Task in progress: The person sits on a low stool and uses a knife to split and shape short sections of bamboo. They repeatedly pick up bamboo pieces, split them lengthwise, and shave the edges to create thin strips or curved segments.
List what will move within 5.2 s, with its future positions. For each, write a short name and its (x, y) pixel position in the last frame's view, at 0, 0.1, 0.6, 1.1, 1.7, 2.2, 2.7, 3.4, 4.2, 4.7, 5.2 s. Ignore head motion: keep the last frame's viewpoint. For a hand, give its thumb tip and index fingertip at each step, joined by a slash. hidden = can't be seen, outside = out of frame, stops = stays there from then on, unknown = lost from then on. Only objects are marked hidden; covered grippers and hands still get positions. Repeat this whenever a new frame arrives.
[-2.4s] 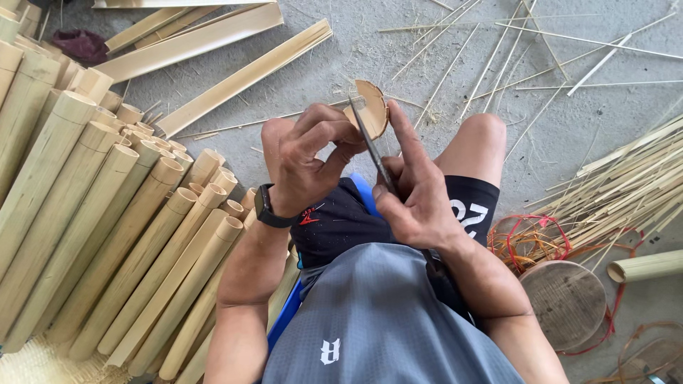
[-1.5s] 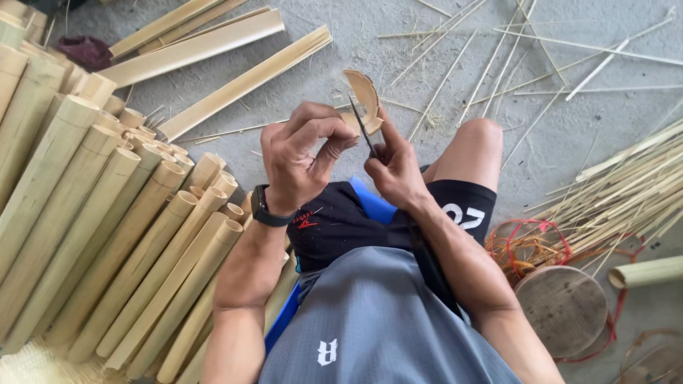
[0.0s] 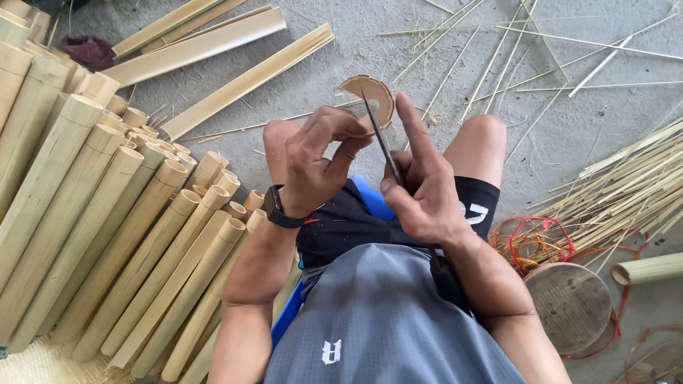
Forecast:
long knife with black handle: (397, 176) (394, 178) (394, 180) (382, 152) (391, 178) (394, 178) (387, 157) (396, 173) (403, 197) (430, 210) (431, 206)
split half bamboo section: (370, 102) (376, 102) (377, 102) (360, 84) (376, 99) (372, 100) (357, 82) (368, 90) (336, 64) (121, 106) (156, 18)
left hand: (364, 135)/(362, 129) (369, 136)/(369, 129) (371, 136)/(374, 123) (364, 124)/(357, 118) (368, 136)/(367, 126) (368, 134)/(367, 125) (360, 123)/(353, 120) (374, 128)/(366, 110) (366, 90)/(359, 82) outside (282, 2)/outside
right hand: (394, 187)/(409, 103) (394, 190)/(414, 102) (391, 187)/(413, 99) (381, 162)/(383, 91) (390, 184)/(416, 95) (387, 187)/(408, 90) (383, 171)/(390, 94) (391, 182)/(412, 89) (371, 145)/(379, 83) (406, 155)/(426, 128) (402, 159)/(419, 135)

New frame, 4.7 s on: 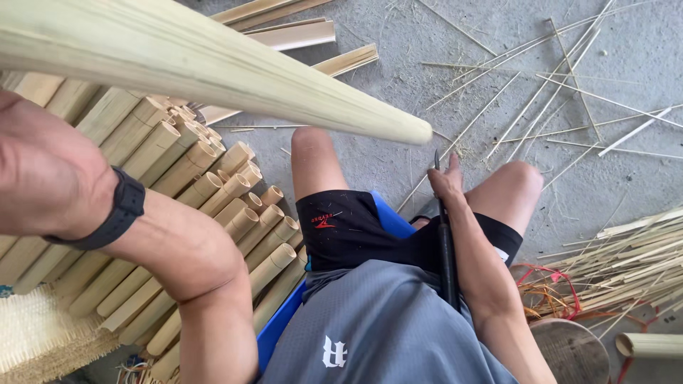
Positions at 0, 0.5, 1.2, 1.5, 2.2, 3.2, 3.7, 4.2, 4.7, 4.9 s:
long knife with black handle: (445, 229) (446, 225) (446, 229) (449, 231) (456, 235) (447, 221) (482, 191) (483, 199) (489, 191) (487, 192)
split half bamboo section: (203, 66) outside hidden hidden hidden hidden hidden hidden hidden hidden
hollow bamboo tube: (267, 272) (267, 272) (267, 272) (267, 272) (223, 286) (281, 3) (440, 53) (424, 70) (447, 63) (438, 59)
left hand: (73, 53)/(63, 38) (349, 3)/outside (313, 142)/(301, 120) (295, 219)/(277, 204) (301, 247)/(299, 242) (344, 55)/outside (444, 83)/(421, 18) (417, 76)/(405, 47) (442, 92)/(422, 42) (443, 88)/(422, 39)
right hand: (430, 171)/(454, 148) (426, 174)/(445, 154) (421, 179)/(441, 160) (422, 183)/(440, 166) (421, 185)/(437, 169) (425, 177)/(430, 154) (471, 170)/(487, 111) (474, 167)/(490, 118) (479, 170)/(491, 110) (475, 170)/(488, 112)

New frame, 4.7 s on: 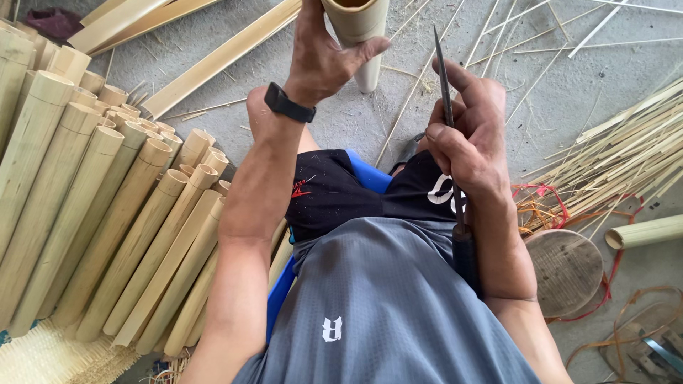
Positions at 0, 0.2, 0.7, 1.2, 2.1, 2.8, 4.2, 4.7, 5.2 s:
long knife with black handle: (452, 155) (451, 157) (431, 160) (405, 144) (425, 158) (418, 173) (419, 185) (424, 183) (413, 162)
hollow bamboo tube: (360, 30) (343, 29) (340, 49) (322, 39) outside outside outside outside (285, 60)
left hand: (384, 49)/outside (383, 46)/outside (383, 87)/(350, 10) (368, 94)/outside (405, 44)/(382, 13) (400, 45)/(361, 25) (374, 75)/(342, 58) (375, 96)/(334, 82) (413, 69)/(371, 53)
right hand: (438, 135)/(440, 62) (434, 135)/(437, 65) (415, 154)/(422, 44) (391, 139)/(424, 17) (404, 107)/(438, 20) (381, 96)/(386, 66) (370, 124)/(376, 125) (382, 146)/(387, 151) (380, 142)/(386, 147)

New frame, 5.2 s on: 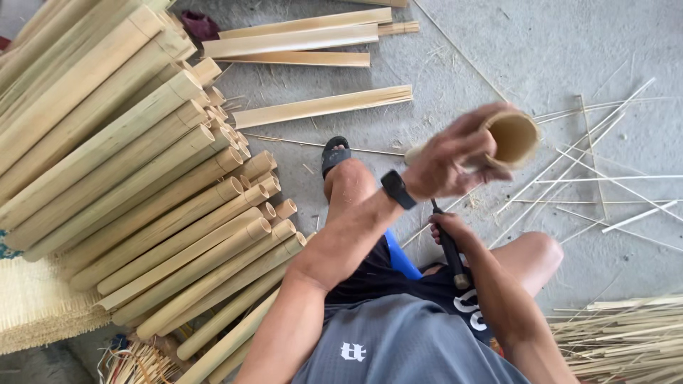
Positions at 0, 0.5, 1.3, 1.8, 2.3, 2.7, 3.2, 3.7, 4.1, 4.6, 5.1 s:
long knife with black handle: (448, 245) (520, 243) (508, 278) (472, 225) (479, 223) (480, 217) (462, 206) (494, 238) (475, 231) (474, 243) (468, 228)
hollow bamboo tube: (491, 142) (451, 111) (471, 146) (472, 142) (477, 146) (479, 141) (477, 137) (481, 158) (482, 155) (481, 172) (468, 150)
left hand: (513, 175)/(488, 150) (475, 116)/(465, 98) (467, 165)/(469, 155) (470, 168)/(474, 155) (473, 184)/(475, 169) (467, 179)/(469, 166) (466, 171)/(470, 162) (475, 188)/(475, 172) (470, 187)/(479, 172) (471, 202)/(473, 184) (461, 176)/(464, 164)
right hand: (426, 215)/(430, 221) (516, 263)/(501, 266) (498, 272)/(514, 213) (467, 210)/(518, 143) (468, 222)/(519, 151) (470, 220)/(517, 148) (456, 209)/(485, 154) (483, 235)/(527, 168) (465, 225)/(523, 163) (464, 242)/(511, 172) (460, 225)/(498, 159)

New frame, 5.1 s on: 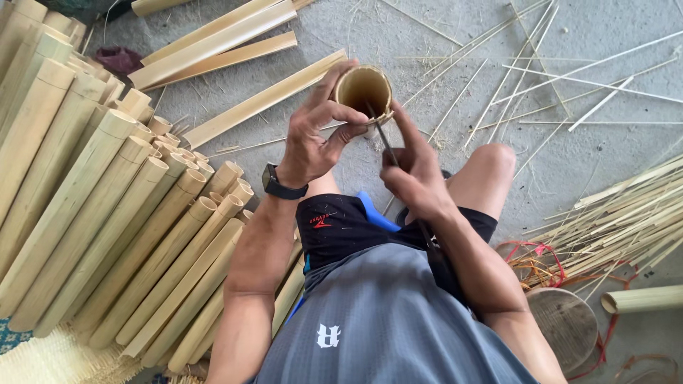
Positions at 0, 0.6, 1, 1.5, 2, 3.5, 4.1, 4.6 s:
long knife with black handle: (397, 171) (391, 177) (390, 158) (397, 172) (390, 175) (384, 174) (380, 159) (384, 175)
hollow bamboo tube: (363, 96) (370, 105) (374, 97) (367, 102) (369, 106) (362, 111) (361, 102) (363, 109)
left hand: (368, 123)/(362, 111) (374, 138)/(371, 122) (381, 138)/(374, 121) (372, 136)/(366, 123) (379, 140)/(373, 123) (366, 140)/(363, 124) (365, 139)/(358, 128) (369, 141)/(365, 127)
right hand: (389, 170)/(401, 94) (387, 177)/(412, 100) (382, 171)/(395, 101) (391, 178)/(408, 105) (383, 178)/(410, 95) (377, 176)/(403, 94) (377, 168)/(386, 112) (382, 178)/(408, 98)

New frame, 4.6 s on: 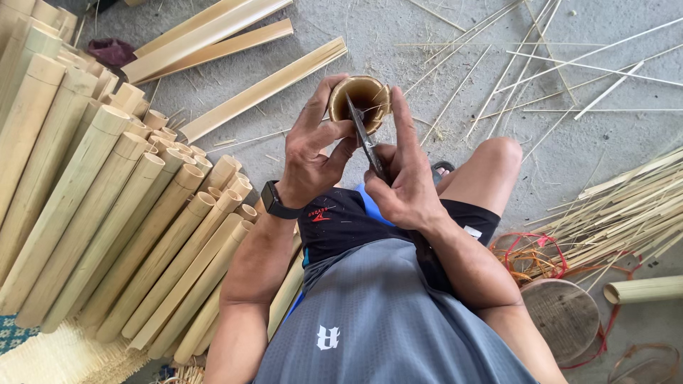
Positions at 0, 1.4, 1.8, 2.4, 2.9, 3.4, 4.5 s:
long knife with black handle: (381, 174) (388, 201) (372, 151) (377, 175) (379, 162) (415, 231) (421, 221)
hollow bamboo tube: (359, 105) (356, 122) (342, 94) (353, 106) (350, 101) (360, 111) (372, 97)
left hand: (365, 138)/(361, 124) (361, 153)/(354, 144) (354, 133)/(347, 121) (362, 141)/(358, 126) (365, 138)/(347, 123) (379, 148)/(354, 136) (391, 148)/(353, 135)
right hand: (380, 177)/(406, 93) (378, 195)/(404, 103) (374, 163)/(385, 94) (375, 179)/(393, 94) (373, 166)/(387, 95) (376, 158)/(373, 132) (372, 148)/(369, 140)

